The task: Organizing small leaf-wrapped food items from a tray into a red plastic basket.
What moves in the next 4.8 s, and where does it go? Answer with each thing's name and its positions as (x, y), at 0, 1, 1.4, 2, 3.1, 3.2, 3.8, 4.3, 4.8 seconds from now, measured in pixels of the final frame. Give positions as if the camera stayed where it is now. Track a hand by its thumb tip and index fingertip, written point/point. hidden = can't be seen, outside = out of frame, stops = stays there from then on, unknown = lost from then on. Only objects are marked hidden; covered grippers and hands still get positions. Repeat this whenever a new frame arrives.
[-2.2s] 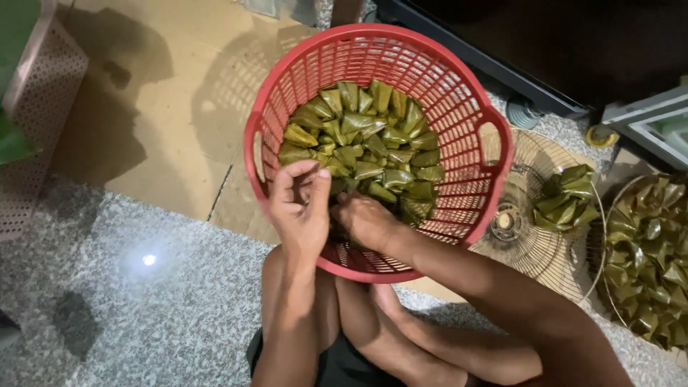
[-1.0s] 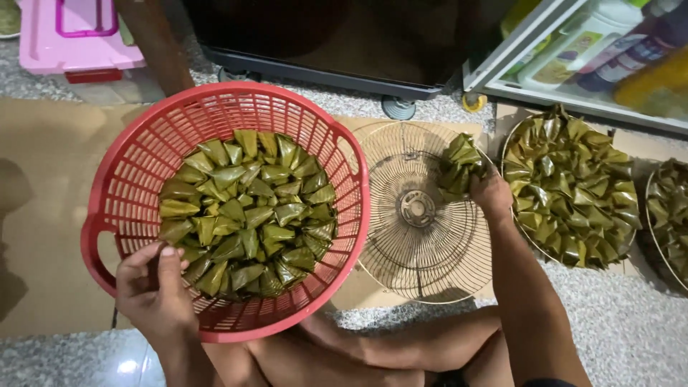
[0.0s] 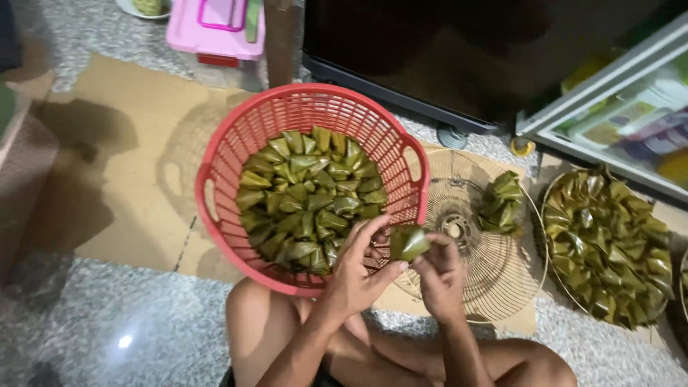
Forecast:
green leaf-wrapped pyramid packet: (409, 243) (382, 252) (381, 260) (368, 237) (294, 209) (281, 204) hidden hidden hidden
left hand: (401, 266)/(387, 217) (370, 265)/(376, 239) (372, 267)/(374, 250) (355, 253)/(353, 236) (211, 216)/(203, 205) (185, 227)/(180, 213) (150, 245)/(160, 223) (152, 242)/(164, 221) (156, 240)/(168, 218)
right hand: (414, 261)/(423, 237) (378, 274)/(394, 229) (377, 276)/(380, 252) (378, 255)/(377, 241) (299, 225)/(298, 221) (292, 214)/(290, 211) (244, 213)/(242, 209) (244, 213)/(246, 191) (229, 205)/(250, 187)

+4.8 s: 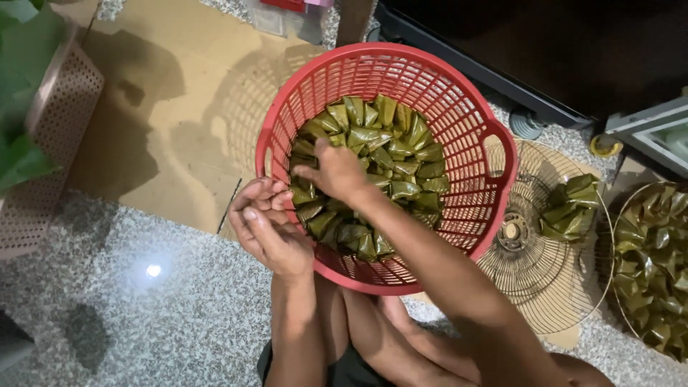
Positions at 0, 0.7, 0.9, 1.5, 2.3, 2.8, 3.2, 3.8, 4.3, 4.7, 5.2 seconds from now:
green leaf-wrapped pyramid packet: hidden (565, 225) (565, 225) (563, 218) (533, 253) (477, 249) (472, 257) (409, 198) (339, 149) (332, 153) (337, 161)
left hand: (247, 209)/(258, 185) (265, 207)/(275, 185) (265, 202)/(279, 187) (260, 198)/(272, 181) (516, 290)/(517, 251) (474, 262)/(474, 229) (454, 260)/(460, 235) (344, 206)/(337, 190) (281, 198)/(270, 187) (284, 198)/(274, 186) (288, 197)/(277, 186)
right hand: (301, 173)/(322, 156) (551, 241)/(559, 242) (562, 237)/(576, 244) (546, 223)/(572, 227) (563, 257)/(521, 237) (533, 258)/(479, 222) (481, 257)/(465, 228) (407, 194)/(409, 177) (331, 154)/(347, 144) (328, 161)/(338, 152) (335, 173)/(344, 163)

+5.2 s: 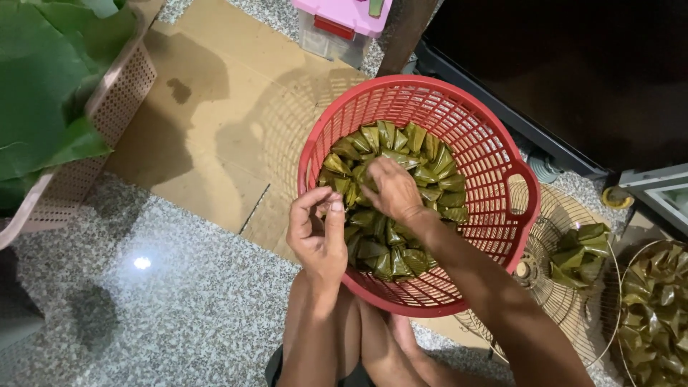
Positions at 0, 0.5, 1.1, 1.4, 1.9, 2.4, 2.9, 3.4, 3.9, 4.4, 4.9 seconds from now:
green leaf-wrapped pyramid packet: hidden hidden hidden hidden (683, 285) (683, 285) (620, 286) (673, 271) (431, 196) (332, 190) (325, 192)
left hand: (337, 203)/(328, 191) (340, 202)/(331, 190) (345, 198)/(336, 187) (344, 191)/(333, 185) (346, 194)/(342, 186) (351, 190)/(345, 181) (359, 191)/(347, 182) (319, 200)/(313, 191) (288, 208)/(288, 196) (284, 210)/(289, 195) (290, 208)/(293, 195)
right hand: (363, 187)/(373, 178) (357, 176)/(370, 173) (360, 184)/(361, 175) (487, 207)/(494, 192) (559, 278)/(565, 265) (558, 277)/(556, 284) (522, 267)/(552, 263) (641, 264)/(606, 237) (401, 204)/(405, 176) (345, 197)/(329, 186) (327, 197)/(321, 184)

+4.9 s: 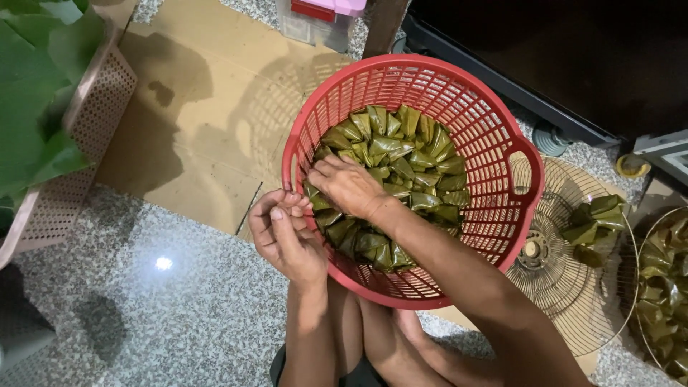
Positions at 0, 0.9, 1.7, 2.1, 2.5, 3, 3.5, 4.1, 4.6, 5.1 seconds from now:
green leaf-wrapped pyramid packet: (315, 188) (334, 187) (334, 187) (309, 183) (329, 175) (353, 155) (312, 155) (363, 126) (384, 203) (403, 224)
left hand: (274, 211)/(277, 195) (274, 206)/(279, 194) (266, 212)/(268, 193) (261, 214)/(261, 193) (264, 215)/(263, 194) (264, 211)/(265, 193) (259, 207)/(262, 189) (307, 196)/(287, 173) (374, 211)/(378, 184) (384, 227)/(397, 193)
right hand: (322, 191)/(315, 178) (525, 174)/(535, 158) (385, 216)/(384, 186) (310, 201)/(304, 186) (324, 181)/(329, 171) (360, 158)/(363, 133) (323, 159)/(313, 146) (381, 126)/(390, 115) (402, 211)/(400, 198) (411, 229)/(395, 202)

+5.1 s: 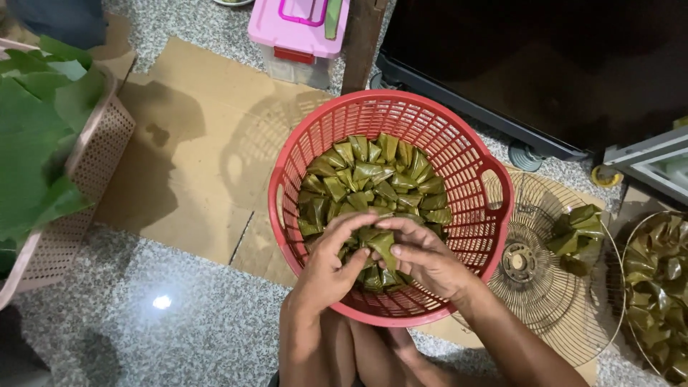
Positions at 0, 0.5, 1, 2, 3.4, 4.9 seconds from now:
green leaf-wrapped pyramid packet: (380, 244) (450, 169) (383, 178) (306, 182) stops
green leaf-wrapped pyramid packet: (574, 264) (574, 264) (574, 264) (574, 264) (570, 241) (430, 241)
left hand: (365, 249)/(374, 217) (312, 226)/(293, 200) (258, 241)/(248, 222) (257, 236)/(252, 219) (261, 231)/(263, 219) (242, 235)/(243, 225)
right hand: (392, 249)/(377, 225) (467, 171)/(454, 160) (386, 186)/(391, 159) (299, 192)/(307, 172) (566, 230)/(574, 236) (428, 253)/(425, 211)

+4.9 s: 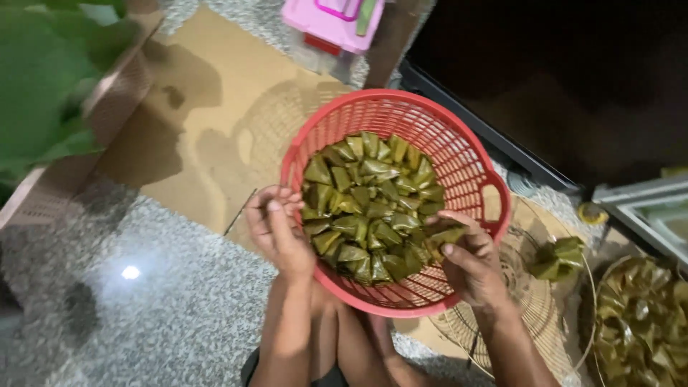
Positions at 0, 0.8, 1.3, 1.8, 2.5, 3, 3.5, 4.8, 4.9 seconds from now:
green leaf-wrapped pyramid packet: (444, 239) (312, 206) (312, 216) (313, 204) (310, 194) stops
green leaf-wrapped pyramid packet: (545, 269) (545, 269) (545, 269) (545, 269) (545, 269) (555, 262) (567, 271) (388, 240) (379, 237)
left hand: (271, 198)/(273, 190) (271, 197)/(274, 184) (273, 197)/(276, 185) (276, 195)/(282, 184) (293, 195)/(293, 187) (284, 184)/(291, 183) (291, 188)/(295, 182) (385, 240)/(381, 227) (373, 231)/(370, 220)
right hand: (442, 248)/(445, 209) (316, 198)/(304, 191) (308, 209)/(312, 198) (318, 205)/(317, 194) (534, 293)/(543, 295) (538, 256)/(569, 268) (562, 279)/(564, 277) (392, 257)/(385, 233) (389, 251)/(376, 236)

